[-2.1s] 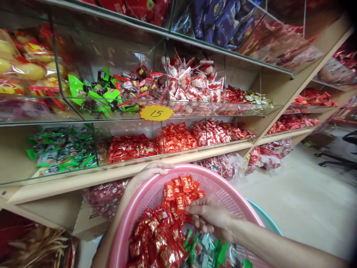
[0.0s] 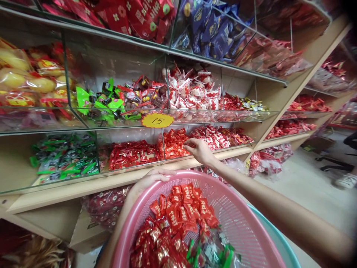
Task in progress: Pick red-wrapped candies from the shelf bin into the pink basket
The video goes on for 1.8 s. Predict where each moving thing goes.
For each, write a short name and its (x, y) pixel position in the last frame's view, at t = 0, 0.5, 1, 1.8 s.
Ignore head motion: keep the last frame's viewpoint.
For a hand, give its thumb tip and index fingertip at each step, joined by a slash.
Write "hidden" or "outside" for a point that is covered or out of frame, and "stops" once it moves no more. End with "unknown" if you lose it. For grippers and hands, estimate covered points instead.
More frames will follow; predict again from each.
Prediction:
right hand: (184, 146)/(184, 146) (172, 146)/(166, 146) (169, 150)/(166, 147) (170, 149)/(170, 146)

